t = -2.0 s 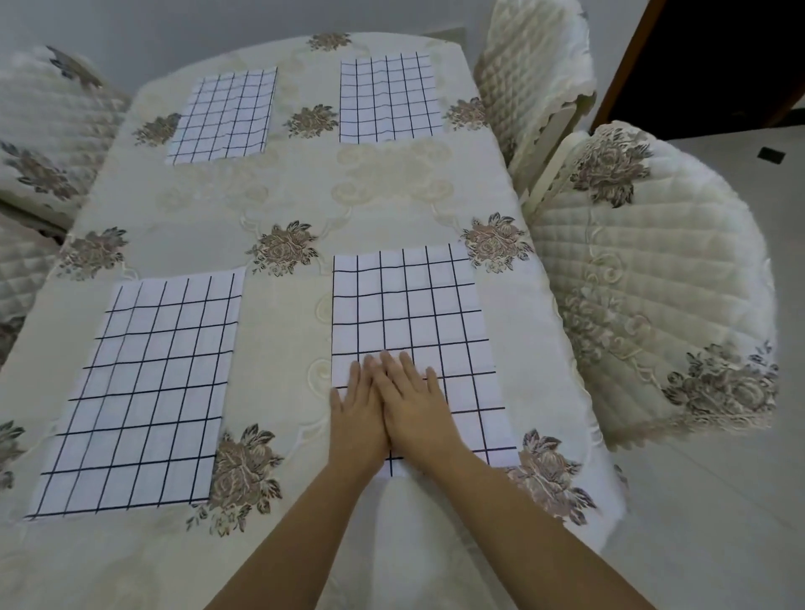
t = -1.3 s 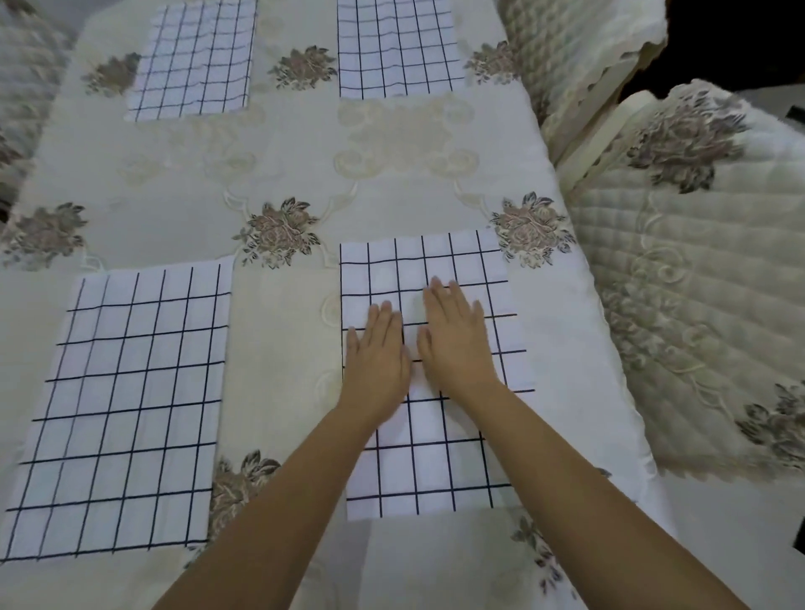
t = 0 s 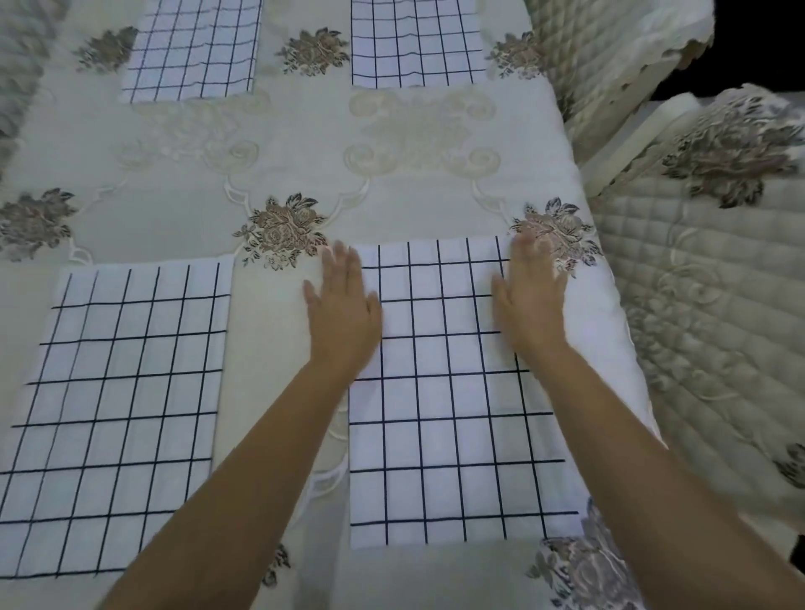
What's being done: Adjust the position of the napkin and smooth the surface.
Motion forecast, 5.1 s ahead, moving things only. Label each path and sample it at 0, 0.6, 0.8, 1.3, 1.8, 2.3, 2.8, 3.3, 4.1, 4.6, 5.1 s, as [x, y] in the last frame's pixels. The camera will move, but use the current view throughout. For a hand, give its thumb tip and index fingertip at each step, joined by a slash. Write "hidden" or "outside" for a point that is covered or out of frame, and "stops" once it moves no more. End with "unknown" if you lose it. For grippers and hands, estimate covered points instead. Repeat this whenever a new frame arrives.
left hand: [367, 288]/[347, 249] [373, 415]/[347, 368] [416, 462]/[405, 420] [302, 458]/[284, 404] [125, 527]/[53, 436] [67, 570]/[14, 459] [77, 565]/[32, 459] [85, 499]/[97, 436] [89, 444]/[120, 421] [71, 403]/[85, 368] [107, 347]/[125, 318]
right hand: [499, 271]/[518, 233] [511, 382]/[530, 343] [438, 469]/[444, 419] [468, 450]/[504, 402] [184, 466]/[217, 434] [202, 447]/[182, 479] [207, 439]/[205, 463] [78, 488]/[100, 448] [113, 446]/[143, 416] [185, 396]/[220, 355] [150, 341]/[179, 306]

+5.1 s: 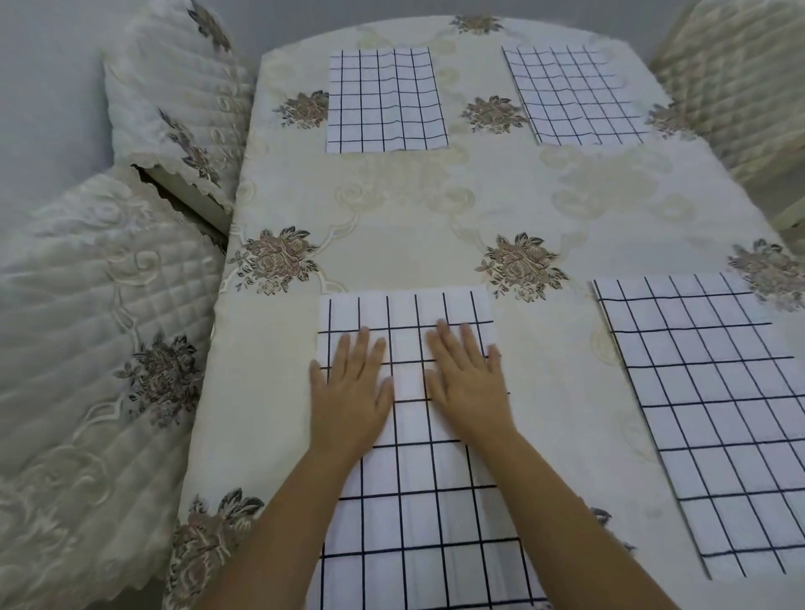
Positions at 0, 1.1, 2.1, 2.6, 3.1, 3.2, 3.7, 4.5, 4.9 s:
left hand: [382, 378]/[374, 350] [321, 332]/[307, 299] [434, 487]/[429, 441] [523, 569]/[470, 500] outside outside outside/[704, 536] outside/[699, 534] outside/[691, 532]
right hand: [433, 371]/[434, 337] [480, 314]/[489, 282] [454, 494]/[453, 446] [532, 500]/[543, 438] [763, 572]/[771, 500] [801, 571]/outside outside outside outside

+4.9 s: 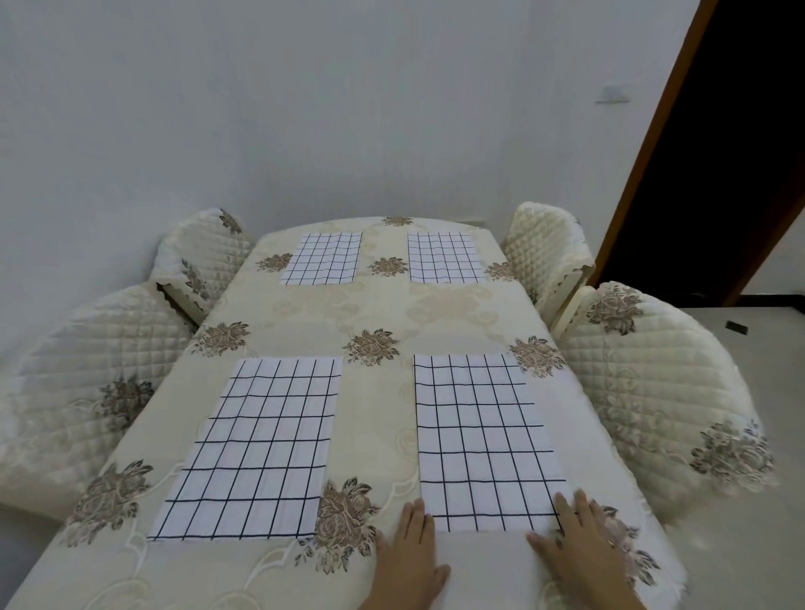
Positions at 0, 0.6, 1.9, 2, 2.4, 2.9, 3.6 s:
left hand: [445, 560]/[429, 507] [444, 574]/[422, 530] [205, 570]/[184, 505] [200, 573]/[179, 510] [200, 575]/[179, 515] [200, 576]/[180, 516] [195, 559]/[180, 513]
right hand: [520, 523]/[556, 487] [527, 525]/[556, 487] [266, 563]/[306, 500] stops

